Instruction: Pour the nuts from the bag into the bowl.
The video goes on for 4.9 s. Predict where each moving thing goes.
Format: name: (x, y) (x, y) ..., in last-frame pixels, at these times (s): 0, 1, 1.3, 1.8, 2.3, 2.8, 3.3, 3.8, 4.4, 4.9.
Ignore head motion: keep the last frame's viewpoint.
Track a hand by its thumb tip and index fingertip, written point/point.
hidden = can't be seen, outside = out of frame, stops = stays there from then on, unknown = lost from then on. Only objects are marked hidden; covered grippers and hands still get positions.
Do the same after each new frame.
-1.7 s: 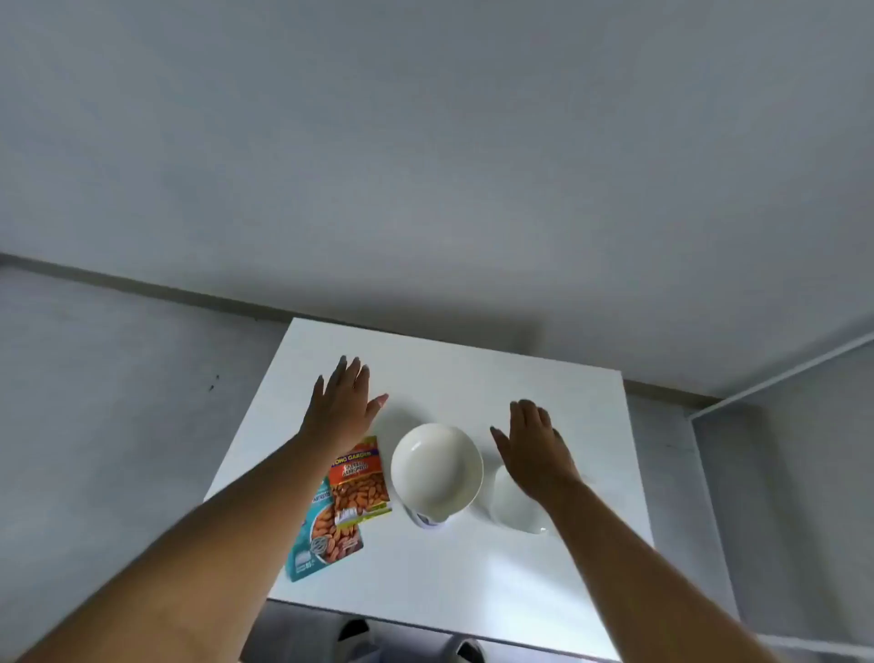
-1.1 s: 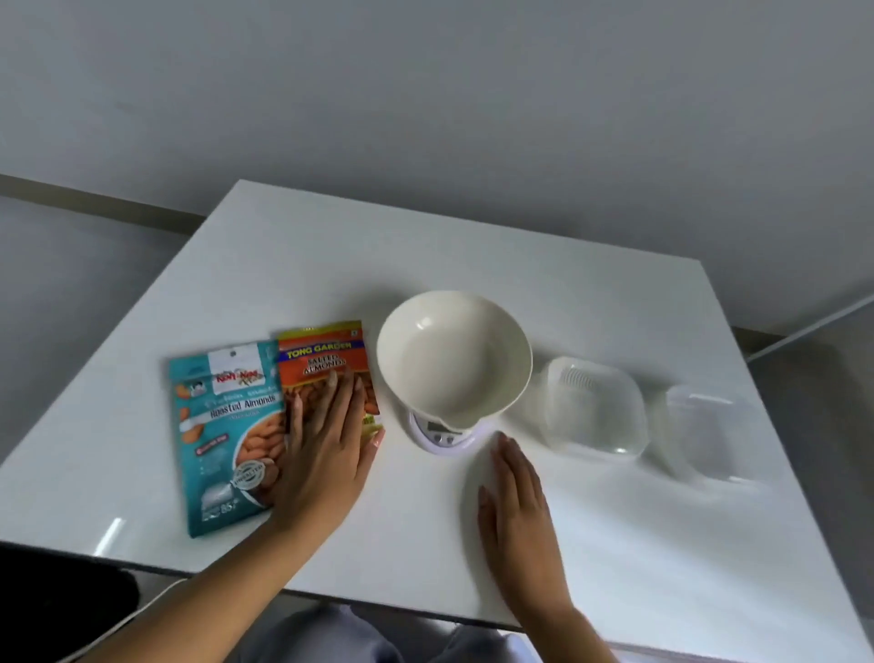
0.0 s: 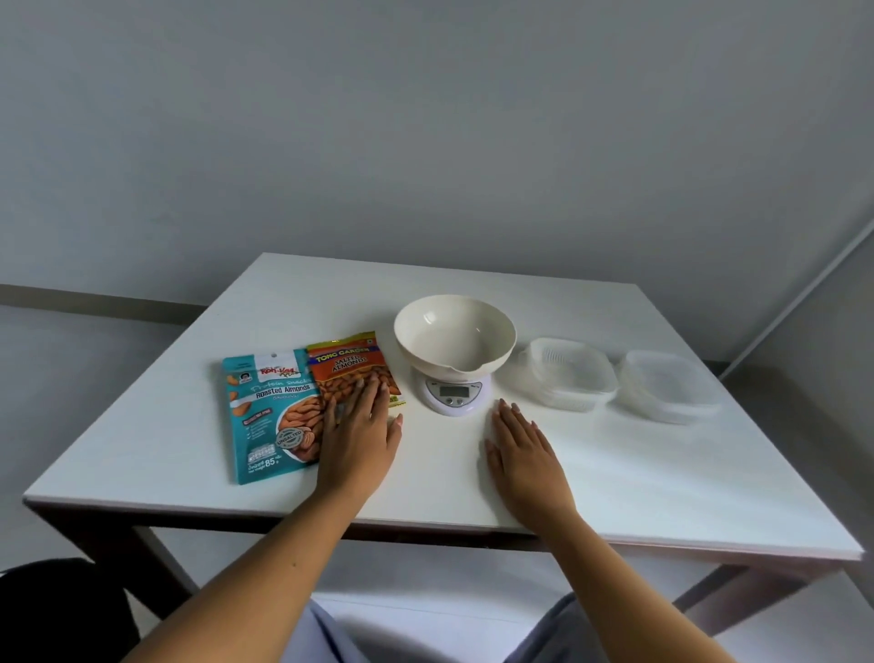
orange almond bag: (350, 369) (348, 358) (394, 421) (404, 432) (421, 362) (399, 304) (418, 301) (425, 299) (453, 370) (449, 397)
left hand: (391, 415)/(380, 393) (323, 335)/(315, 344) (379, 370)/(379, 384) (391, 374)/(393, 386) (461, 389)/(399, 324) (397, 338)/(399, 284) (405, 313)/(409, 274) (432, 317)/(429, 263) (436, 385)/(425, 383) (438, 385)/(436, 382)
right hand: (496, 443)/(499, 403) (500, 417)/(499, 397) (430, 337)/(430, 343) (466, 346)/(462, 338) (467, 341)/(470, 356) (451, 352)/(426, 357) (420, 347)/(411, 341) (454, 346)/(440, 338) (496, 305)/(496, 297) (489, 327)/(488, 314)

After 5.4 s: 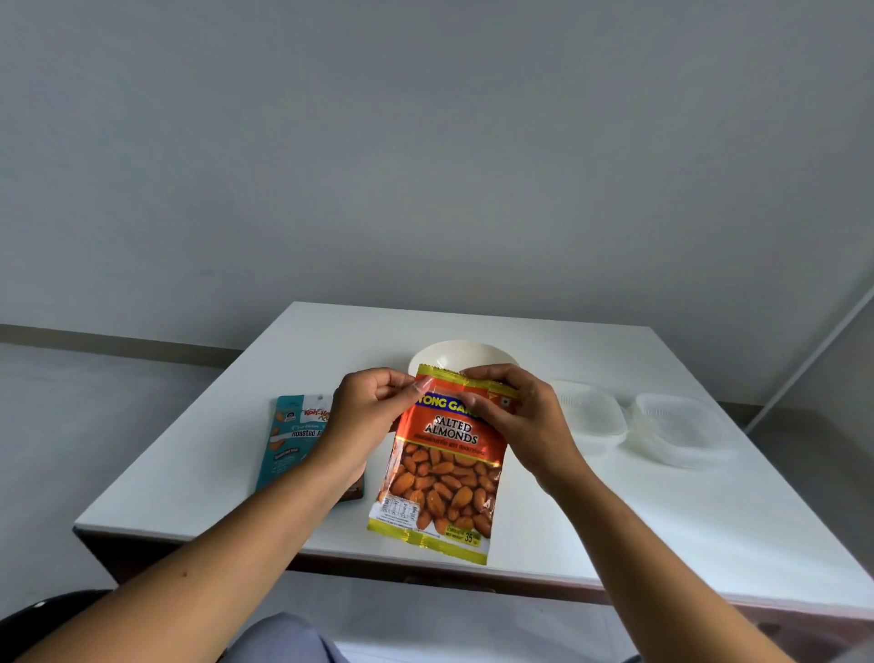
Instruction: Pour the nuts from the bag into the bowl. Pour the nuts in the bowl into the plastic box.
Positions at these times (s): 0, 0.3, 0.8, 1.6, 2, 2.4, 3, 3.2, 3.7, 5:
orange almond bag: (445, 465) (446, 468) (415, 468) (367, 438) (371, 426) (381, 440) stops
clear plastic box: (591, 421) (591, 421) (591, 421) (591, 421) (591, 421) (573, 427) (503, 490) (500, 494) (490, 500) (471, 494)
clear plastic lid: (591, 410) (591, 410) (591, 410) (591, 410) (591, 410) (574, 417) (500, 477) (498, 482) (486, 489) (358, 446)
left hand: (423, 381)/(419, 389) (415, 387)/(407, 390) (389, 395)/(391, 415) (366, 449)/(356, 425) (408, 466)/(403, 439) (481, 508)/(475, 482) (528, 538)/(496, 430) (518, 536)/(497, 436) (511, 539)/(497, 453) (371, 443)/(325, 402)
right hand: (469, 396)/(472, 378) (465, 398)/(467, 379) (437, 408)/(442, 379) (391, 466)/(390, 438) (514, 445)/(507, 424) (550, 463)/(560, 433) (545, 470)/(542, 487) (540, 475)/(539, 501) (533, 484)/(528, 511) (526, 395)/(523, 425)

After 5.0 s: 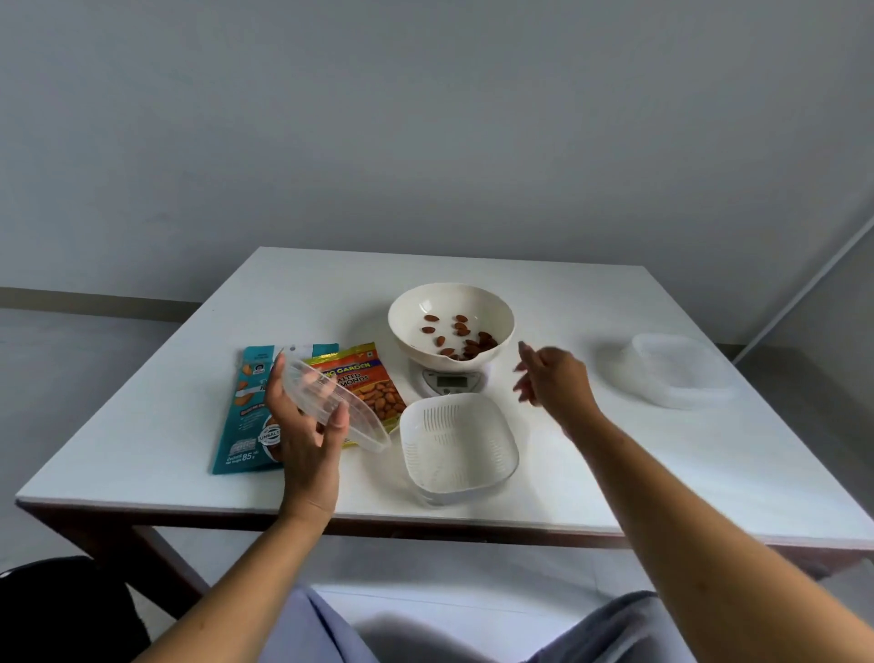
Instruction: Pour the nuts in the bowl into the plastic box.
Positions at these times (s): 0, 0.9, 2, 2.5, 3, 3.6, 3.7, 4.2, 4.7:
cream bowl: (451, 325) (465, 314) (452, 317) stops
clear plastic box: (457, 447) (457, 447) (457, 447) (457, 447) (478, 452) (474, 464) (478, 463) (556, 426) (570, 358)
clear plastic lid: (332, 401) (337, 404) (338, 404) (338, 402) (447, 421) (473, 447) (477, 446) (555, 412) (570, 347)
left hand: (346, 398)/(292, 353) (354, 401)/(299, 353) (353, 400)/(298, 352) (354, 399)/(297, 352) (480, 479)/(455, 364) (504, 496)/(495, 390) (511, 493)/(498, 394) (556, 446)/(542, 390) (564, 371)/(547, 340)
right hand: (518, 340)/(515, 372) (515, 362)/(514, 338) (503, 337)/(516, 308) (499, 336)/(512, 314) (531, 413)/(526, 449) (522, 429)/(528, 465) (526, 428)/(533, 465) (624, 413)/(610, 415) (615, 361)/(610, 349)

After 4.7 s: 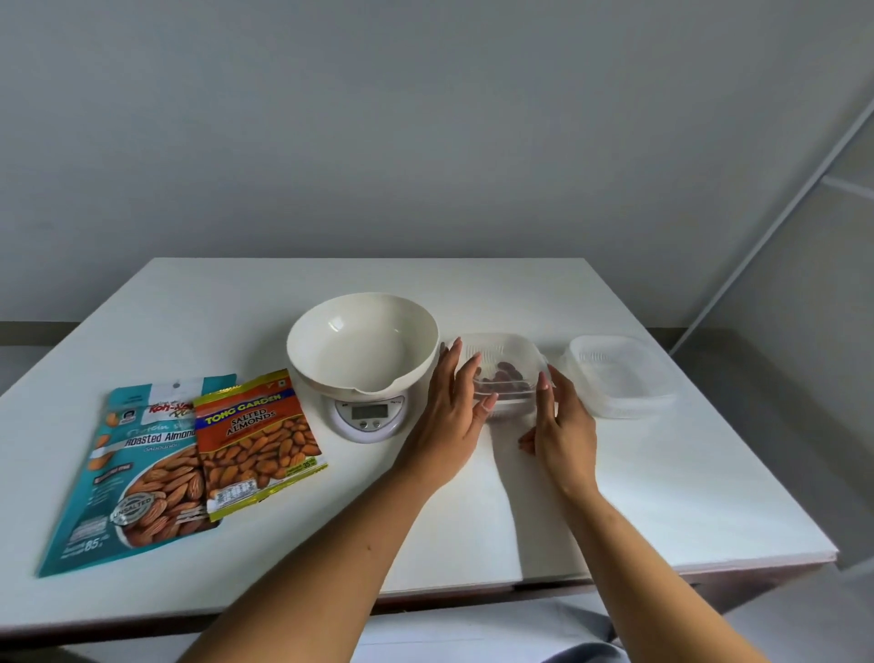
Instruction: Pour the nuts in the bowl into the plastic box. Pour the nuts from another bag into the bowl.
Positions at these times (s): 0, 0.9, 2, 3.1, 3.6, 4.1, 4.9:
orange almond bag: (255, 442) (255, 442) (221, 430) (235, 435) stops
teal almond bag: (138, 472) (138, 472) (122, 472) (329, 448) (335, 497) (265, 412) (253, 319)
left hand: (493, 392)/(477, 354) (474, 448)/(445, 383) (7, 485)/(28, 491) (239, 467)/(243, 468) (249, 463)/(251, 472) (212, 353)/(213, 359) (244, 353)/(249, 299)
right hand: (548, 376)/(545, 360) (538, 425)/(545, 413) (194, 550)/(226, 460) (409, 410)/(412, 386) (413, 327)/(415, 349) (367, 342)/(366, 329) (365, 348)/(371, 362)

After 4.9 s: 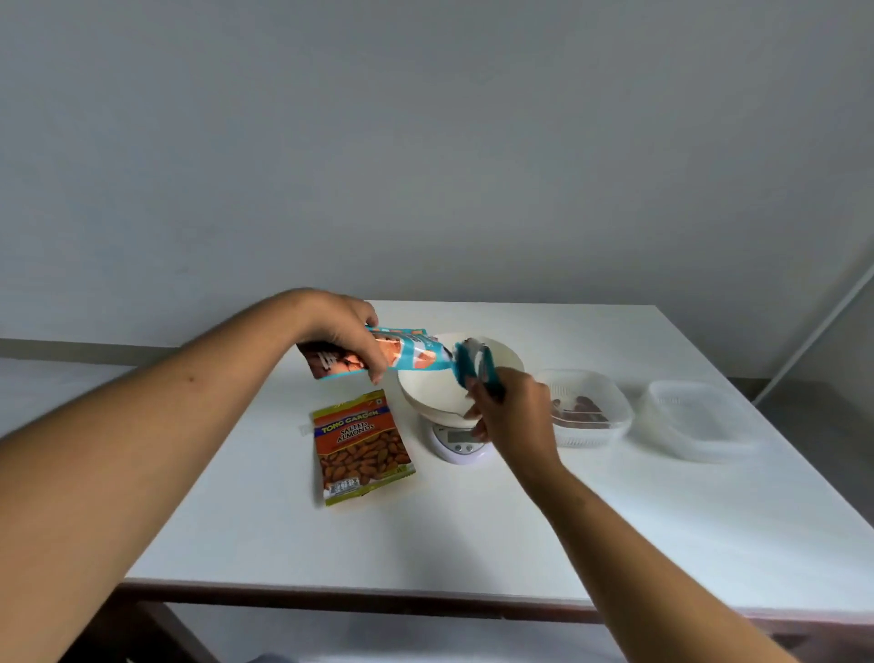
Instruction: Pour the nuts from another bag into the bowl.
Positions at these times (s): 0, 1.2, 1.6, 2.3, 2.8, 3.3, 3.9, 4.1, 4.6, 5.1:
teal almond bag: (382, 351) (428, 338) (405, 328) (407, 428) (426, 465) (421, 479) (419, 460) (420, 460) (417, 485) (422, 497)
left hand: (381, 378)/(378, 335) (399, 349)/(439, 289) (399, 368)/(401, 288) (439, 383)/(399, 372) (418, 392)/(423, 399) (405, 375)/(410, 384) (374, 354)/(382, 366) (364, 356)/(379, 367) (370, 367)/(381, 376) (359, 374)/(357, 394)
right hand: (474, 379)/(476, 391) (438, 421)/(427, 431) (482, 391)/(472, 394) (489, 354)/(478, 358) (490, 357)/(469, 360) (468, 369)/(476, 362) (453, 391)/(455, 392) (450, 393)/(454, 396) (457, 389)/(457, 396) (455, 397)/(454, 402)

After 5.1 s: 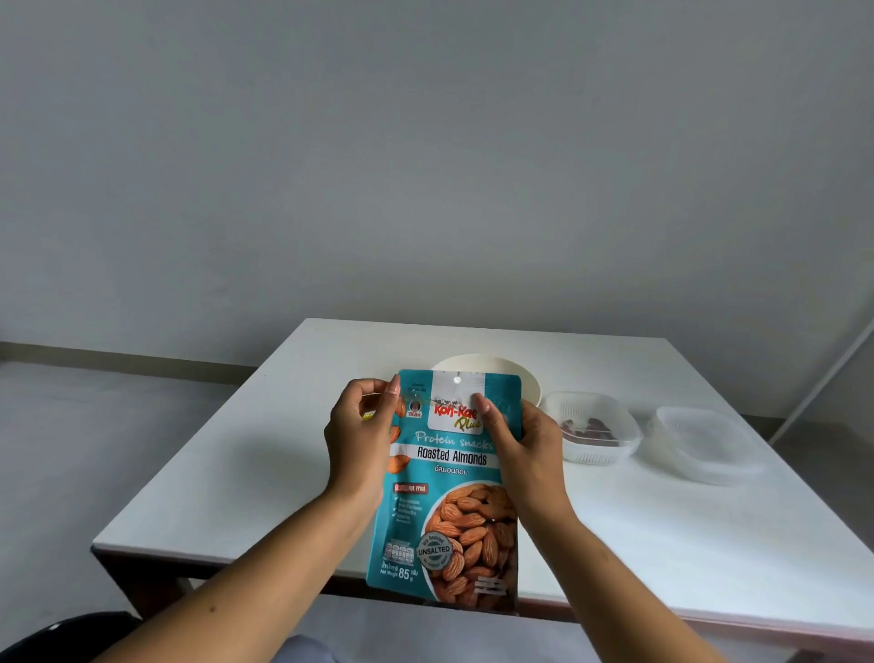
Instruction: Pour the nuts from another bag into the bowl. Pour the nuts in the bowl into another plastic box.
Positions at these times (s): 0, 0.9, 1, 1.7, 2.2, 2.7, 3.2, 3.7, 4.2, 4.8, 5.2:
teal almond bag: (449, 488) (329, 487) (330, 499) (322, 488) stops
clear plastic box: (706, 448) (706, 448) (706, 448) (706, 448) (706, 448) (701, 445) (682, 512) (538, 506) (540, 513) (548, 527) (527, 522)
clear plastic lid: (710, 437) (710, 437) (710, 437) (710, 437) (710, 437) (703, 434) (684, 500) (538, 491) (540, 500) (548, 514) (446, 467)
left hand: (397, 380)/(394, 398) (262, 446)/(274, 464) (268, 463)/(278, 476) (344, 484)/(342, 462) (540, 521)/(537, 494) (594, 510)/(591, 478) (572, 514)/(571, 486) (515, 505)/(505, 466) (561, 572)/(535, 454) (589, 575)/(566, 469) (481, 479)/(446, 412)
right hand: (480, 403)/(479, 408) (374, 502)/(375, 471) (374, 509)/(377, 478) (382, 488)/(378, 458) (619, 467)/(621, 441) (685, 460)/(699, 436) (677, 542)/(674, 510) (610, 504)/(602, 489) (592, 494)/(585, 525) (592, 496)/(597, 539) (587, 492)/(597, 535)

